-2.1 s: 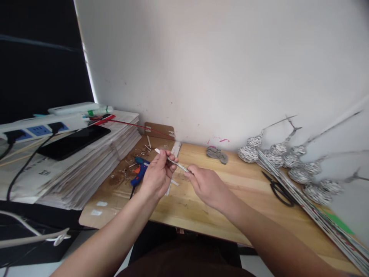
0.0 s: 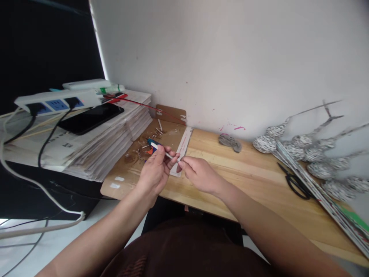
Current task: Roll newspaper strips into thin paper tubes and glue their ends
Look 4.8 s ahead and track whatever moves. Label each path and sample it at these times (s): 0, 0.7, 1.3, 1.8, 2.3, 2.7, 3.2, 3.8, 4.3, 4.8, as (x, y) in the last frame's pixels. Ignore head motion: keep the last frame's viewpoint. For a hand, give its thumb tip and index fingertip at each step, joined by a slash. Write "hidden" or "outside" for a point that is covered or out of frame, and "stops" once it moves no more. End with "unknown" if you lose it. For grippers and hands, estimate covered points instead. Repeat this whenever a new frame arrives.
thin rolled newspaper tube: (175, 159) (196, 172) (187, 172) (200, 182) (196, 182) (182, 171) (205, 180) (206, 177) (205, 179) (203, 184)
left hand: (161, 144)/(168, 148) (146, 143)/(155, 146) (147, 147)/(155, 149) (148, 147)/(155, 149) (150, 148)/(157, 150) (150, 148)/(157, 150) (139, 148)/(147, 150) (132, 148)/(140, 148) stops
right hand: (180, 161)/(179, 172) (200, 176)/(199, 186) (190, 173)/(190, 185) (194, 173)/(193, 188) (189, 175)/(191, 186) (184, 175)/(185, 183) (213, 177)/(209, 189) (217, 185)/(219, 191) (216, 187)/(216, 191) (212, 192)/(214, 196)

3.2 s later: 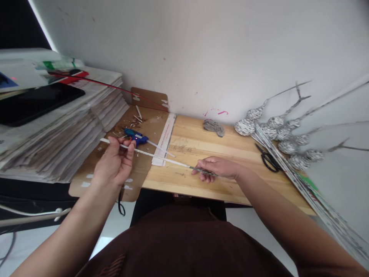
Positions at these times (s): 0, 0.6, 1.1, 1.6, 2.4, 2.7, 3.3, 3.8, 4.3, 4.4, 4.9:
thin rolled newspaper tube: (189, 167) (191, 164) (189, 166) (187, 171) (169, 166) (169, 166) (168, 164) (177, 167) (175, 165) (176, 165) (165, 165)
left hand: (111, 139)/(122, 141) (103, 140)/(112, 140) (102, 140)/(112, 140) (103, 140)/(113, 140) (106, 140)/(116, 141) (106, 141)/(115, 141) (108, 142)/(118, 143) (104, 142)/(113, 142) (107, 142)/(115, 143) (108, 142)/(117, 143) (116, 144)/(126, 144)
right hand: (197, 163)/(194, 175) (201, 170)/(203, 176) (200, 172)/(201, 176) (197, 177)/(199, 181) (173, 168)/(169, 169) (172, 168)/(171, 170) (171, 167)/(172, 167) (179, 170)/(179, 168) (181, 169)/(181, 168) (180, 169)/(180, 167) (169, 168)/(169, 173)

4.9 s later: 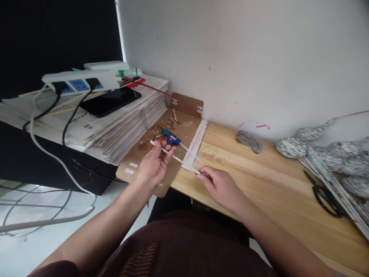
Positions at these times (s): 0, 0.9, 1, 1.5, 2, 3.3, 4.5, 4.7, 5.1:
thin rolled newspaper tube: (197, 172) (187, 168) (216, 204) (212, 198) (188, 170) (215, 205) (213, 209) (213, 211) (203, 198)
left hand: (157, 142)/(165, 144) (166, 148)/(173, 149) (169, 149)/(175, 150) (173, 151)/(178, 151) (176, 153)/(180, 153) (178, 157)/(181, 154) (179, 160)/(182, 157) (179, 159)/(182, 157) (183, 159)/(186, 158)
right hand: (200, 175)/(199, 180) (187, 173)/(190, 178) (189, 170)/(190, 182) (189, 168)/(189, 181) (189, 171)/(193, 181) (187, 172)/(189, 182) (185, 173)/(187, 183) (185, 175)/(187, 183) (179, 159)/(181, 156)

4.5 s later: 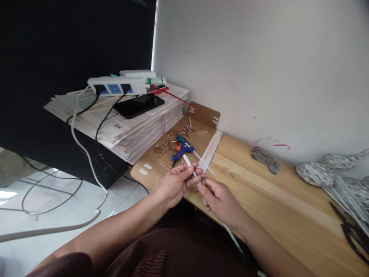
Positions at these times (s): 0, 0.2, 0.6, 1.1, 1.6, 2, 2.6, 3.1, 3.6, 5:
thin rolled newspaper tube: (227, 229) (226, 230) (216, 213) (211, 208) (209, 210) (206, 207) (195, 205) (197, 205) (201, 192) (205, 200)
blue hot glue gun: (185, 147) (185, 147) (185, 147) (185, 147) (185, 147) (185, 147) (184, 144) (193, 143) (192, 143) (203, 150)
left hand: (193, 169)/(197, 166) (193, 168)/(197, 166) (199, 169)/(201, 168) (198, 172)/(197, 168) (192, 171)/(191, 167) (178, 167)/(176, 165) (169, 169)/(167, 167) (170, 165)/(168, 162) (171, 152)/(171, 150) (177, 153)/(178, 150)
right hand: (199, 184)/(199, 194) (199, 186)/(200, 194) (194, 169)/(196, 165) (191, 163)/(195, 168) (189, 161)/(194, 165) (188, 163)/(190, 170) (176, 150)/(183, 155) (188, 153)/(190, 151) (185, 155)/(189, 153) (182, 165)/(189, 162)

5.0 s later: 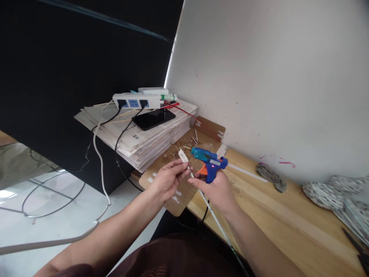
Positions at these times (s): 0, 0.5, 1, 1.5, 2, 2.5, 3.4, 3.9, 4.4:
blue hot glue gun: (211, 163) (210, 165) (213, 162) (218, 164) (216, 173) (217, 174) (215, 173) (216, 173) (220, 169)
right hand: (191, 177)/(197, 174) (193, 179)/(196, 180) (193, 178)/(197, 179) (199, 177)/(204, 177) (208, 184)/(205, 183) (208, 186)/(207, 185) (208, 184)/(210, 193) (209, 183)/(210, 187) (211, 179)/(209, 182)

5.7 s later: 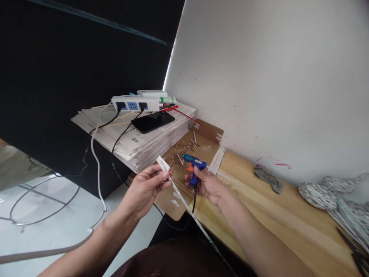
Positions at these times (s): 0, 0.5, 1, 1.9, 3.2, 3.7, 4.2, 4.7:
thin rolled newspaper tube: (193, 215) (193, 213) (192, 214) (190, 212) (193, 215) (195, 217) (229, 239) (220, 192)
blue hot glue gun: (196, 165) (211, 154) (194, 148) (205, 148) (197, 153) (197, 153) (199, 157) (199, 157)
left hand: (169, 173)/(167, 169) (173, 177)/(170, 173) (172, 177)/(170, 174) (172, 177)/(169, 173) (176, 179)/(173, 176) (178, 181)/(176, 177) (202, 175)/(198, 171) (217, 181)/(212, 176)
right hand: (193, 167)/(192, 171) (209, 156)/(208, 160) (180, 161)/(188, 157) (191, 159)/(194, 157) (188, 159)/(194, 164) (192, 154)/(198, 165) (203, 195)/(204, 195) (221, 196)/(219, 203)

